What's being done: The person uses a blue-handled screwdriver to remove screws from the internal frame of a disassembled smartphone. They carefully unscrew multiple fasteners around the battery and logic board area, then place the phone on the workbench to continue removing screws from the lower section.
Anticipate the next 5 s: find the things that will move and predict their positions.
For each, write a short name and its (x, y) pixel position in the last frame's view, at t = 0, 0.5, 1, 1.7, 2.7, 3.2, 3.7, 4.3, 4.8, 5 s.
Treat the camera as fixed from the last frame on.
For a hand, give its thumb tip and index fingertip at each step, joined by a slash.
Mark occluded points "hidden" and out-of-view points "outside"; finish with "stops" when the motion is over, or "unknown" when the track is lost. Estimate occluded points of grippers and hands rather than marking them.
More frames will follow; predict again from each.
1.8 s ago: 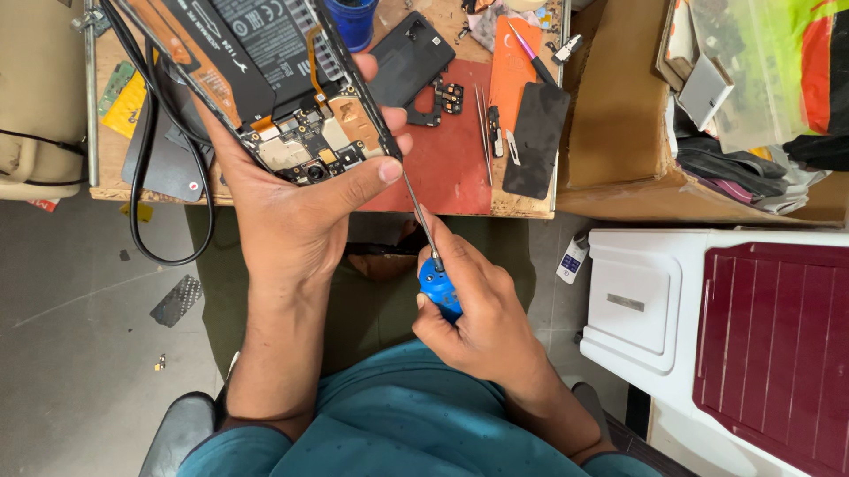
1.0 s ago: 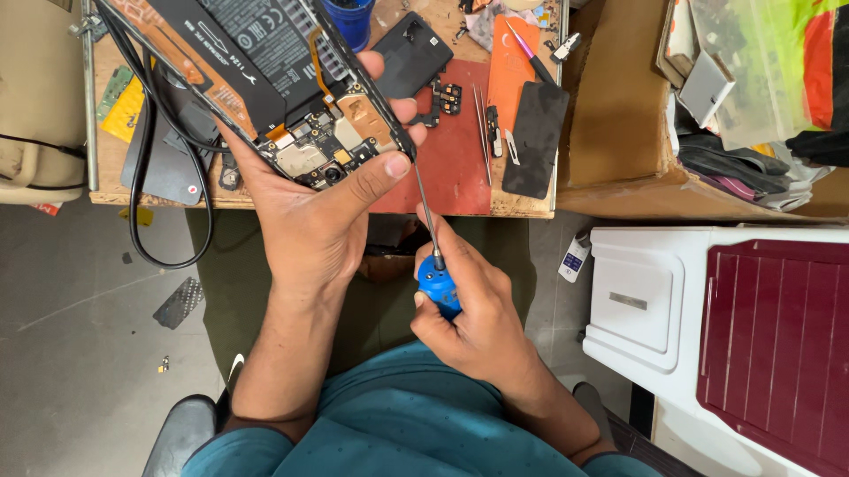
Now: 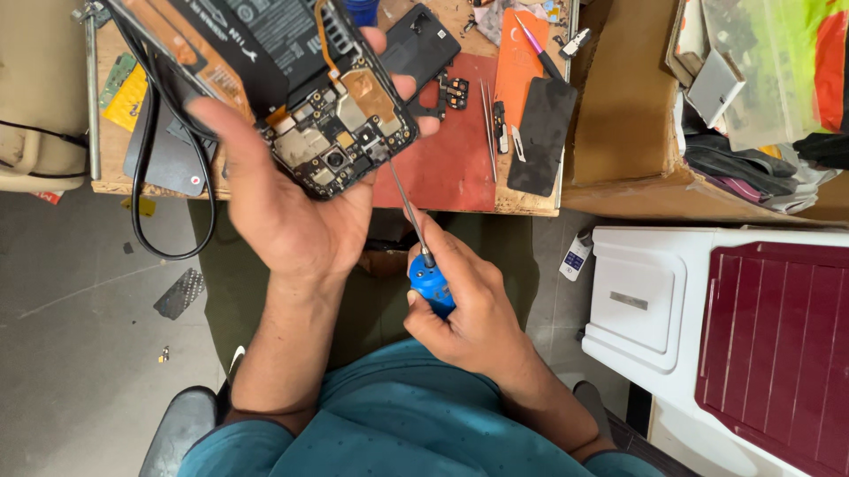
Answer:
disassembled smartphone: (276, 64) (394, 93) (410, 165) (420, 185) (418, 178) stops
blue-handled screwdriver: (430, 278) (419, 292) (440, 273) (424, 285) (424, 284) (423, 284) (420, 280) (423, 285) stops
left hand: (203, 111)/(309, 43) (304, 90)/(362, 25) (397, 182)/(411, 162) (371, 242)/(377, 158) (388, 236)/(368, 183) stops
right hand: (416, 295)/(416, 209) (405, 309)/(393, 244) (429, 292)/(425, 249) (413, 297)/(414, 262) (414, 296)/(412, 261) (414, 297)/(410, 259) (406, 288)/(402, 249) (415, 297)/(411, 261) stops

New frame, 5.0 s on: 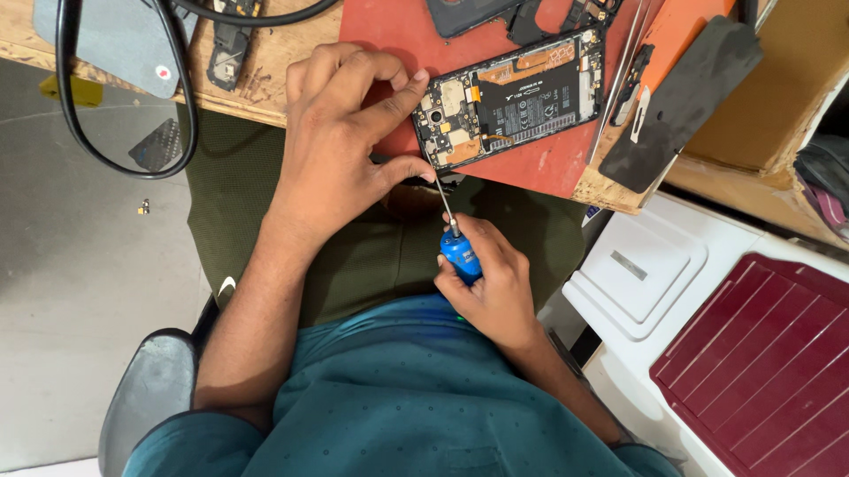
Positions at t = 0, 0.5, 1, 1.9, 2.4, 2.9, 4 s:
disassembled smartphone: (509, 101) (509, 101) (509, 101) (493, 106) (488, 101) stops
blue-handled screwdriver: (459, 250) (460, 252) (467, 244) (484, 248) (487, 254) (478, 260) (467, 253)
left hand: (432, 181)/(423, 88) (432, 182)/(422, 87) (432, 191)/(419, 62) (432, 195)/(414, 79) (433, 195)/(407, 91) (434, 191)/(404, 98) (437, 193)/(404, 102)
right hand: (444, 260)/(454, 215) (446, 262)/(455, 218) (450, 248)/(463, 202) (468, 225)/(460, 199) (470, 235)/(458, 206) (461, 242)/(453, 211) (449, 239)/(441, 207)

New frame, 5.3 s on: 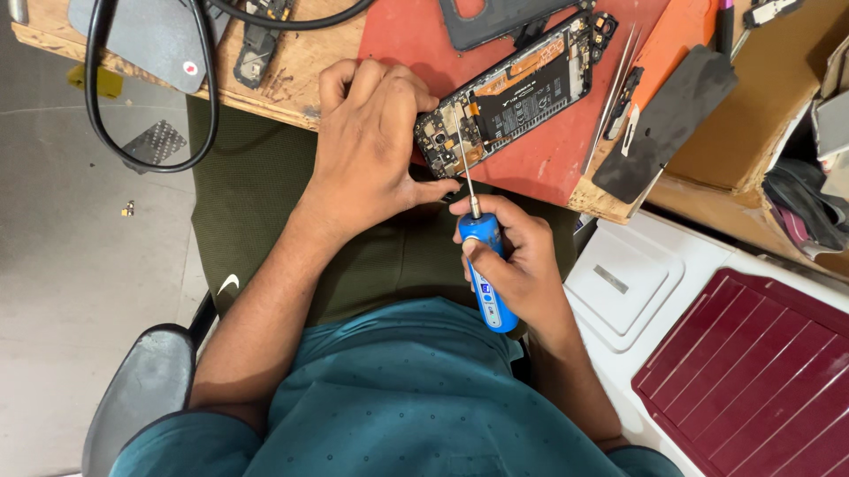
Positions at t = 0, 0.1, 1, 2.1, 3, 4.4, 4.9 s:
disassembled smartphone: (504, 97) (505, 97) (503, 92) (497, 100) (505, 96) (511, 69) (502, 70)
blue-handled screwdriver: (483, 253) (483, 253) (476, 252) (470, 253) (567, 191) (578, 164) (575, 155)
left hand: (451, 189)/(428, 106) (450, 189)/(426, 105) (454, 193)/(421, 103) (450, 185)/(420, 106) (459, 198)/(446, 74) (466, 140)/(480, 77) (489, 141)/(519, 51)
right hand: (464, 240)/(456, 211) (464, 241)/(456, 213) (457, 240)/(448, 211) (456, 242)/(443, 213) (552, 161)/(576, 118) (575, 168)/(575, 133) (571, 167)/(575, 118)

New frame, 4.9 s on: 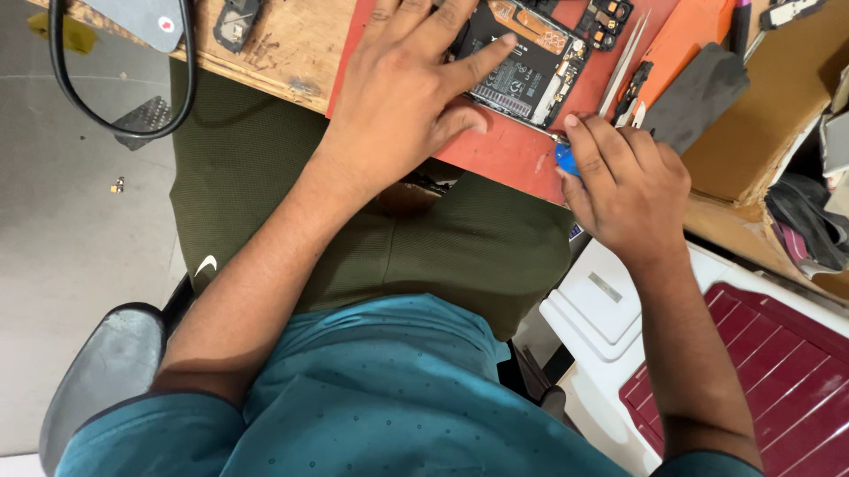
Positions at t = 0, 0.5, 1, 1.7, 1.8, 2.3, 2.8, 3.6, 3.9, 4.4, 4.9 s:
blue-handled screwdriver: (568, 158) (573, 162) (571, 164) (574, 165) (572, 165) (571, 163) (573, 163) (577, 167) stops
left hand: (477, 132)/(511, 35) (477, 119)/(491, 63) (476, 120)/(489, 65) (472, 116)/(489, 60) (472, 116)/(490, 58) (472, 114)/(489, 58) (467, 121)/(486, 55) (471, 115)/(485, 56) stops
right hand: (563, 172)/(569, 119) (568, 173)/(574, 127) (569, 174)/(573, 130) (572, 173)/(576, 129) (572, 173)/(574, 131) (569, 173)/(573, 131) (572, 173)/(574, 136) (575, 174)/(575, 136) (575, 175)/(582, 141) stops

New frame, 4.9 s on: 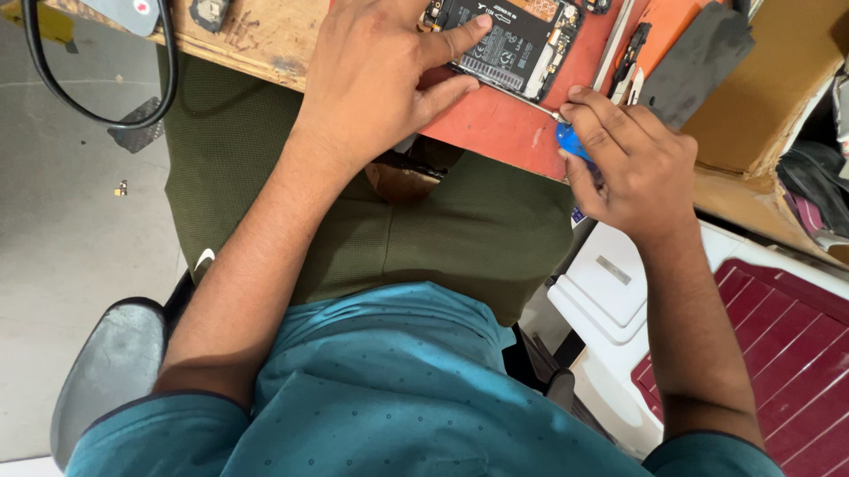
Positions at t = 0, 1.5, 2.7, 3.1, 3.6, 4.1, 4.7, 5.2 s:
disassembled smartphone: (483, 32) (479, 32) (469, 25) (468, 28) stops
blue-handled screwdriver: (573, 140) (579, 140) (594, 153) (600, 154) (600, 151) (598, 152) (596, 154) (592, 161)
left hand: (462, 87)/(473, 28) (460, 94)/(470, 28) (489, 99)/(498, 57) (490, 101)/(497, 61) (490, 99)/(492, 63) (485, 104)/(491, 64) (488, 100)/(488, 67) (490, 99)/(490, 65)
right hand: (570, 149)/(573, 112) (578, 151)/(574, 107) (589, 163)/(591, 124) (595, 162)/(596, 124) (597, 157)/(595, 120) (593, 158)/(591, 121) (591, 160)/(593, 126) (592, 165)/(596, 120)

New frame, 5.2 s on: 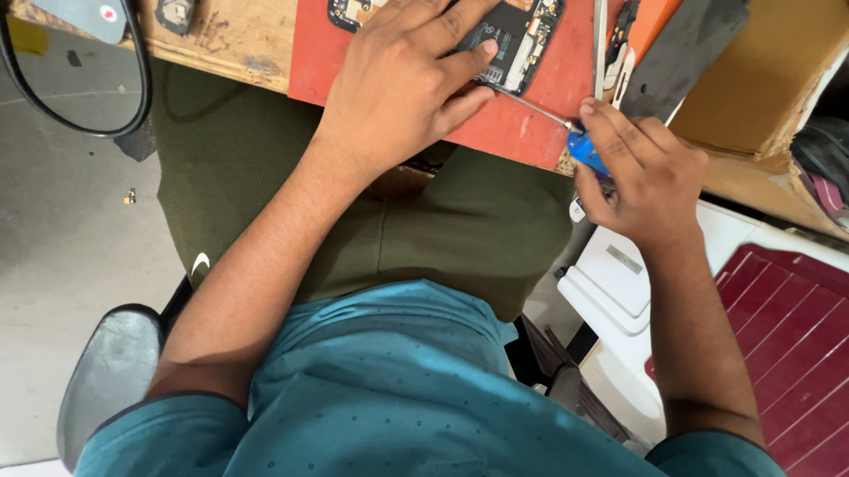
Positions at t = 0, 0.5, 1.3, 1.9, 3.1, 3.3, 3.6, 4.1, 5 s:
blue-handled screwdriver: (586, 151) (586, 151) (587, 153) (587, 154) (587, 154) (590, 152) (588, 155) (587, 155) (503, 256)
left hand: (476, 94)/(474, 59) (476, 94)/(476, 58) (477, 94)/(477, 58) (476, 101)/(477, 58) (476, 102)/(477, 60) (476, 103)/(477, 61) (477, 102)/(478, 59) (479, 99)/(477, 60) (477, 125)/(491, 6)
right hand: (587, 155)/(587, 110) (583, 157)/(582, 111) (582, 160)/(582, 116) (582, 160)/(580, 118) (585, 161)/(583, 119) (586, 159)/(586, 121) (587, 161)/(586, 123) (583, 160)/(582, 123) (494, 249)/(500, 206)

